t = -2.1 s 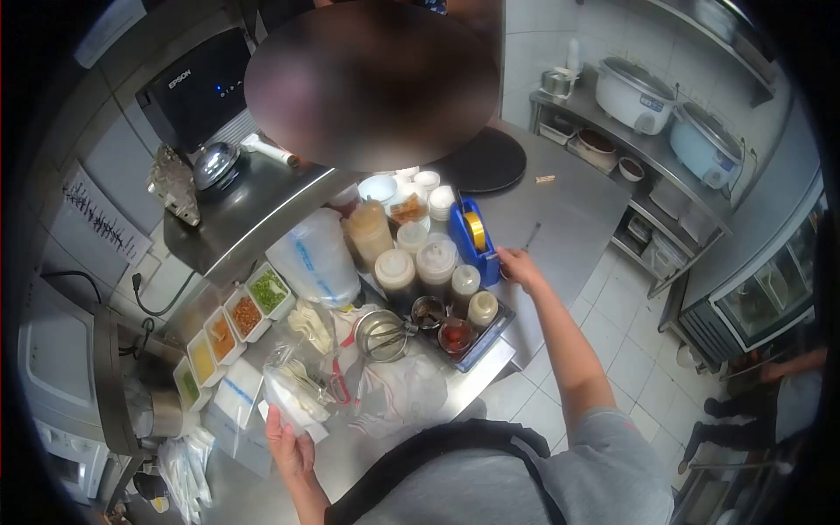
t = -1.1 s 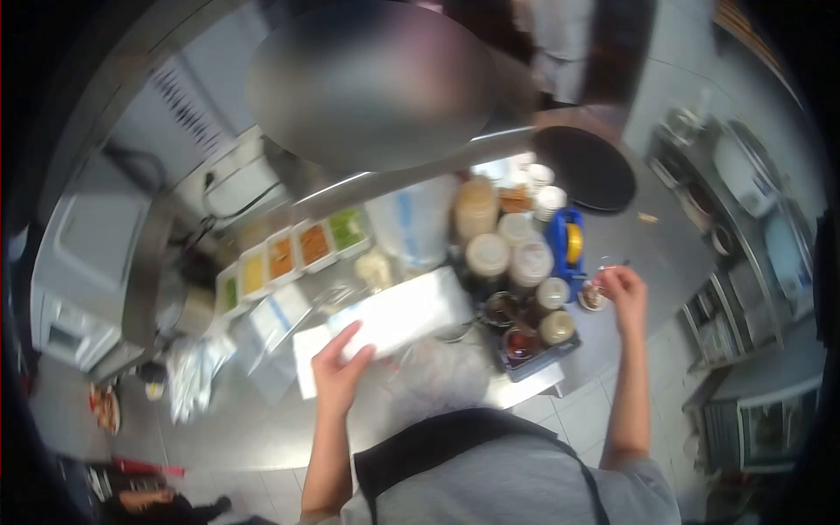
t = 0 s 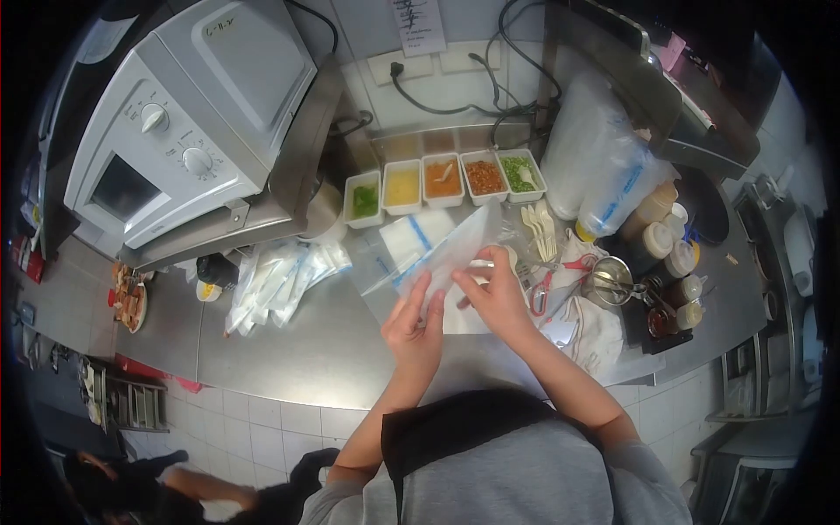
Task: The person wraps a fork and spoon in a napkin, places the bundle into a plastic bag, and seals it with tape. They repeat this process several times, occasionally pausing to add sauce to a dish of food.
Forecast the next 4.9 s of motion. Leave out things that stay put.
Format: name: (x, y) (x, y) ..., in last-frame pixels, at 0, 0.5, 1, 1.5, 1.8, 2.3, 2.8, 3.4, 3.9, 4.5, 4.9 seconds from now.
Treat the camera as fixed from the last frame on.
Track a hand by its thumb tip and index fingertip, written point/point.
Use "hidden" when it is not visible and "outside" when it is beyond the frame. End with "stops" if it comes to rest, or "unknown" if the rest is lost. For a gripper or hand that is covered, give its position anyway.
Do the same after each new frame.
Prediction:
clear plastic packet of napkin-wrapped cutlery: (449, 260) (384, 293) (378, 317) (371, 332) (280, 282) hidden hidden hidden hidden hidden hidden
cream plastic fork: hidden hidden hidden hidden hidden hidden hidden (553, 313) (576, 336) (547, 280) (522, 284)
cream plastic spoon: hidden hidden hidden hidden hidden hidden hidden hidden (541, 223) (531, 267) (518, 286)
left hand: (441, 295)/(428, 273) (369, 301)/(322, 270) (366, 304)/(365, 309) (356, 317)/(355, 318) (255, 287)/(257, 286) (290, 264)/(272, 249) (307, 261)/(288, 246) (539, 276)/(550, 269) (543, 247)/(541, 240) (527, 301)/(523, 288) (515, 321)/(511, 313)
right hand: (461, 274)/(480, 255) (428, 300)/(433, 299) (402, 308)/(410, 307) (396, 328)/(398, 323) (446, 345)/(449, 340) (529, 318)/(539, 303) (530, 310)/(533, 306) (561, 336)/(569, 333) (588, 364)/(586, 353) (549, 305)/(540, 298) (520, 314)/(512, 312)

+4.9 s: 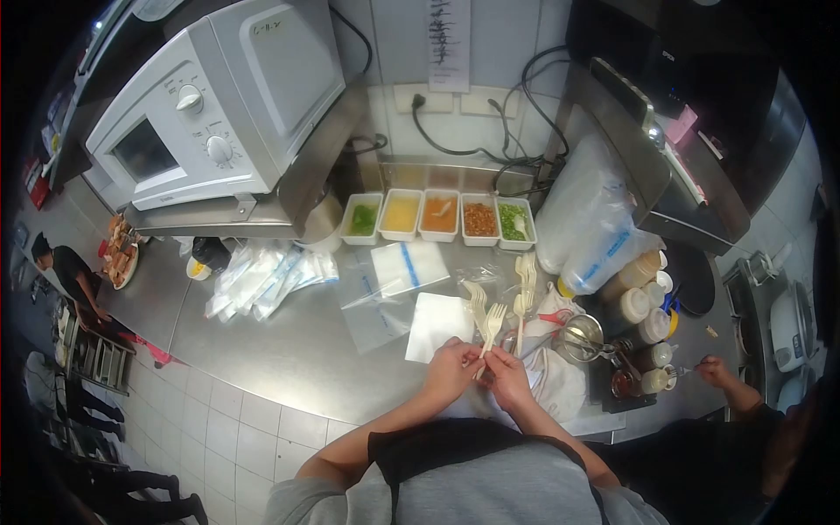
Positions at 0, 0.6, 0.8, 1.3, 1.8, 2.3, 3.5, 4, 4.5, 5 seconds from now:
cream plastic fork: (493, 327) (452, 351) (455, 354) (494, 312) (497, 312) (456, 324) hidden hidden hidden hidden
cream plastic spoon: (490, 328) (451, 348) (454, 351) (493, 309) (496, 309) (453, 321) hidden hidden hidden hidden
white paper napkin: (438, 325) (438, 325) (438, 325) (438, 325) (444, 329) (445, 348) (436, 347) (434, 364) (450, 368) (567, 385)
stack of white paper napkins: (438, 328) (438, 328) (438, 328) (438, 328) (444, 331) (442, 361) (437, 376) stops
left hand: (480, 360)/(478, 352) (449, 326)/(460, 317) (455, 327)/(461, 324) (437, 366)/(447, 348) (436, 356)/(438, 349) (436, 380)/(438, 375) (399, 344)/(412, 316) (426, 362)/(426, 358) (446, 365)/(448, 363) (534, 412)/(548, 397)
right hand: (487, 354)/(480, 352) (456, 371)/(451, 361) (456, 369)/(456, 358) (496, 327)/(496, 327) (500, 334)/(498, 327) (471, 343)/(466, 326) (453, 354)/(444, 334) (451, 364)/(451, 348) (462, 387)/(452, 385) (576, 400)/(571, 393)

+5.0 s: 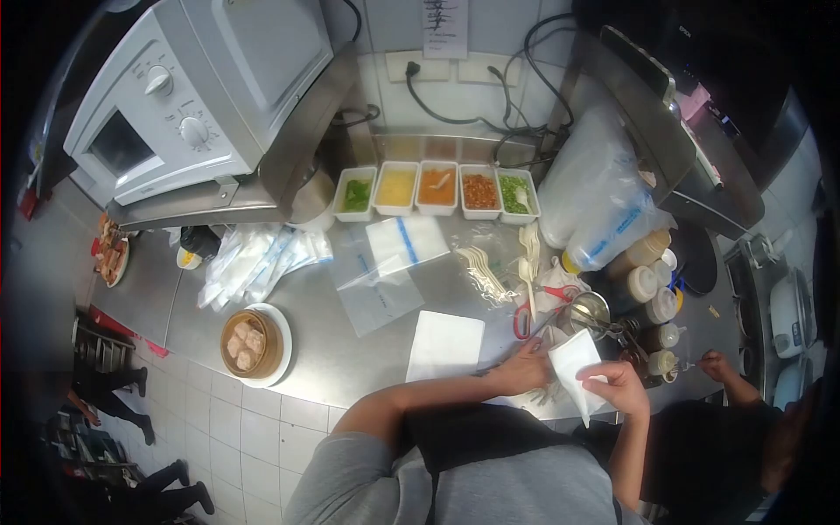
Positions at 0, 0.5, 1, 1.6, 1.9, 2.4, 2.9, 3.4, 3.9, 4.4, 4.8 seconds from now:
white paper napkin: (576, 367) (502, 355) (415, 302) (426, 300) (432, 304) (442, 309) (480, 315) (458, 312) (460, 330) (443, 321) (422, 305)
clear plastic bag with blue print: (378, 295) (375, 297) (369, 287) (378, 288) (380, 294) (387, 317) (390, 312) (385, 314) (394, 318) (415, 309) (397, 306)
left hand: (540, 393)/(554, 377) (391, 322)/(389, 309) (407, 312)/(406, 306) (411, 311)/(413, 306) (427, 323)/(416, 321) (409, 298)/(411, 302) (424, 323)/(436, 308) (425, 321)/(419, 301) (445, 339)/(442, 310) (440, 340)/(450, 304) (416, 320)/(432, 291)
right hand: (585, 384)/(580, 376) (518, 371)/(507, 365) (423, 323)/(413, 314) (420, 321)/(425, 312) (430, 314)/(436, 311) (439, 318)/(444, 315) (486, 331)/(484, 310) (463, 330)/(456, 305) (475, 344)/(462, 325) (458, 328)/(446, 303) (434, 319)/(418, 288)

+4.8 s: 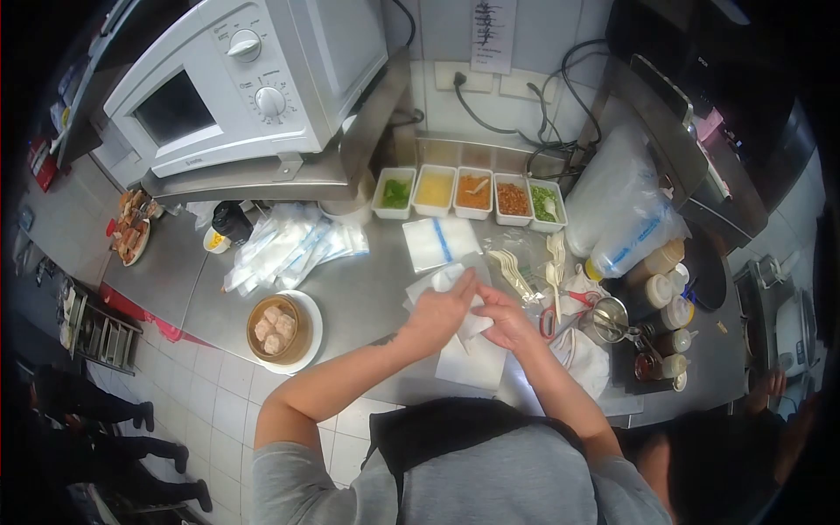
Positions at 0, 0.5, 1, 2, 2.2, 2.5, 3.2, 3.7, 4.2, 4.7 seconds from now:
white paper napkin: (462, 297) (381, 302) (383, 336) (394, 337) (387, 342) (386, 347) (383, 298) (391, 302) (377, 305) (379, 305)
clear plastic bag with blue print: (446, 291) (406, 304) (404, 336) (399, 324) (401, 331) (398, 336) (405, 305) stops
left hand: (456, 310)/(474, 283) (423, 342)/(431, 303) (365, 287)/(371, 294) (406, 307)/(404, 282) (391, 305)/(387, 289) (378, 317)/(376, 301) (369, 338)/(367, 334) (356, 299)/(356, 303) (407, 306)/(406, 284) (422, 313)/(418, 281)
right hand: (475, 309)/(460, 280) (410, 315)/(391, 298) (413, 333)/(402, 331) (416, 320)/(409, 300) (426, 308)/(417, 281) (431, 308)/(422, 298) (456, 311)/(454, 310) (453, 271)/(457, 275) (456, 277)/(456, 273) (436, 298)/(450, 273)

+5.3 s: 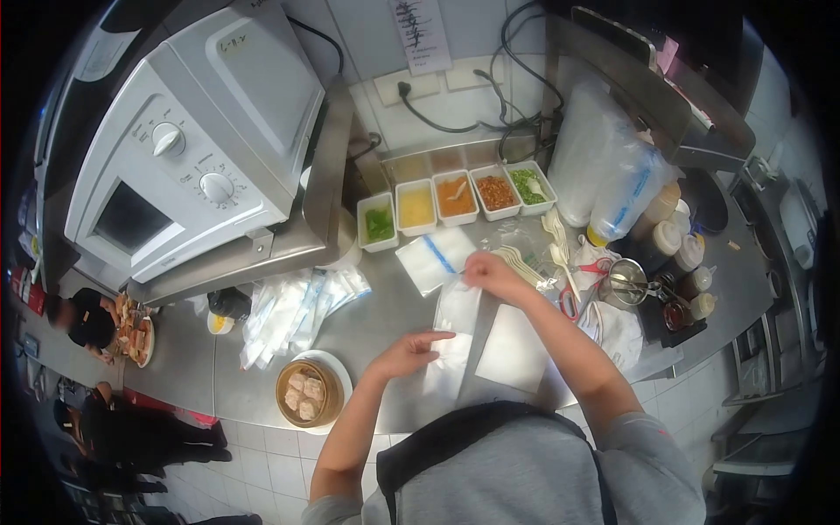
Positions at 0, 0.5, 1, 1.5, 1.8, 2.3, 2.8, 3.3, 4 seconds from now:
white paper napkin: (448, 364) (505, 347) (573, 351) (573, 330) (567, 343) (566, 346) (568, 345) (582, 344) (611, 314)
clear plastic bag with blue print: (453, 335) (491, 316) (547, 325) (564, 300) (557, 315) (563, 339) (566, 339) (581, 339) (614, 316)
left hand: (436, 359)/(452, 335) (486, 336)/(495, 305) (578, 312)/(566, 309) (540, 306)/(546, 299) (550, 311)/(554, 310) (540, 319)/(550, 315) (540, 324)/(552, 319) (562, 331)/(571, 315) (589, 323)/(585, 304)
right hand: (465, 281)/(463, 273) (497, 353)/(490, 335) (555, 348)/(552, 326) (566, 331)/(556, 315) (569, 320)/(562, 313) (572, 305)/(569, 310) (579, 322)/(572, 321) (589, 330)/(584, 325) (709, 266)/(705, 271)

